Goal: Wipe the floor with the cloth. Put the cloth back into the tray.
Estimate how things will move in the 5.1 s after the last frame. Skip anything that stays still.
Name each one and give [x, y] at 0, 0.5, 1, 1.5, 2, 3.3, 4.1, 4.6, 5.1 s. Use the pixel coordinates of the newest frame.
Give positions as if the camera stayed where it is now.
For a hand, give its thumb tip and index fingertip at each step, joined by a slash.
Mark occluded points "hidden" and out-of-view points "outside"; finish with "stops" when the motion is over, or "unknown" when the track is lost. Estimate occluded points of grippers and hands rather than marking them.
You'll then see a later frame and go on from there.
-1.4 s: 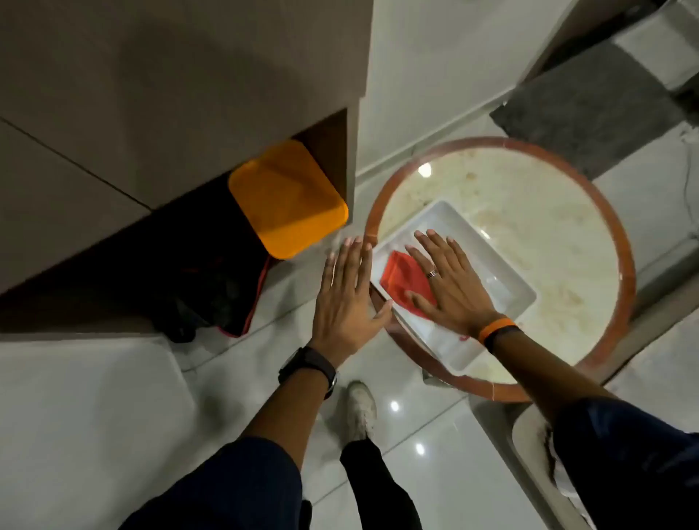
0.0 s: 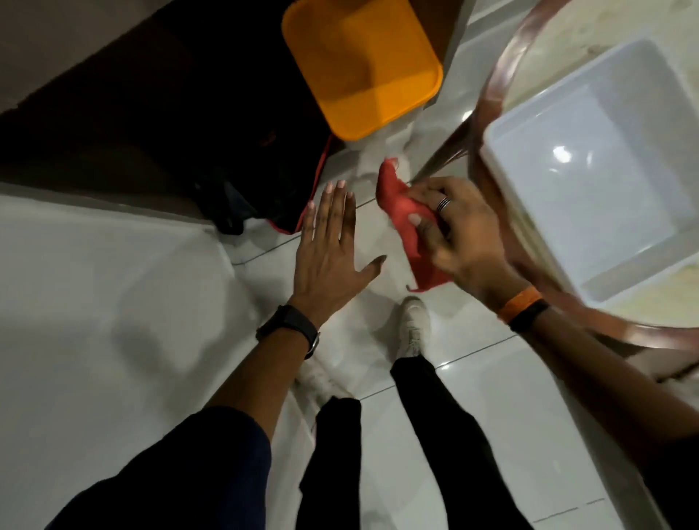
red cloth: [411, 227] [291, 328] [251, 294] [257, 305] [277, 349] [325, 327] [474, 251] [691, 158] [641, 192]
left hand: [384, 252]/[341, 194] [255, 342]/[240, 300] [246, 318]/[235, 278] [245, 319]/[233, 281] [251, 335]/[241, 298] [318, 321]/[313, 317] [471, 246]/[448, 231] [669, 147]/outside [606, 179]/[589, 170]
right hand: [418, 212]/[413, 189] [284, 311]/[286, 303] [241, 277]/[250, 268] [247, 288]/[254, 278] [272, 333]/[279, 322] [331, 301]/[331, 299] [493, 265]/[496, 253] outside [652, 169]/[652, 168]

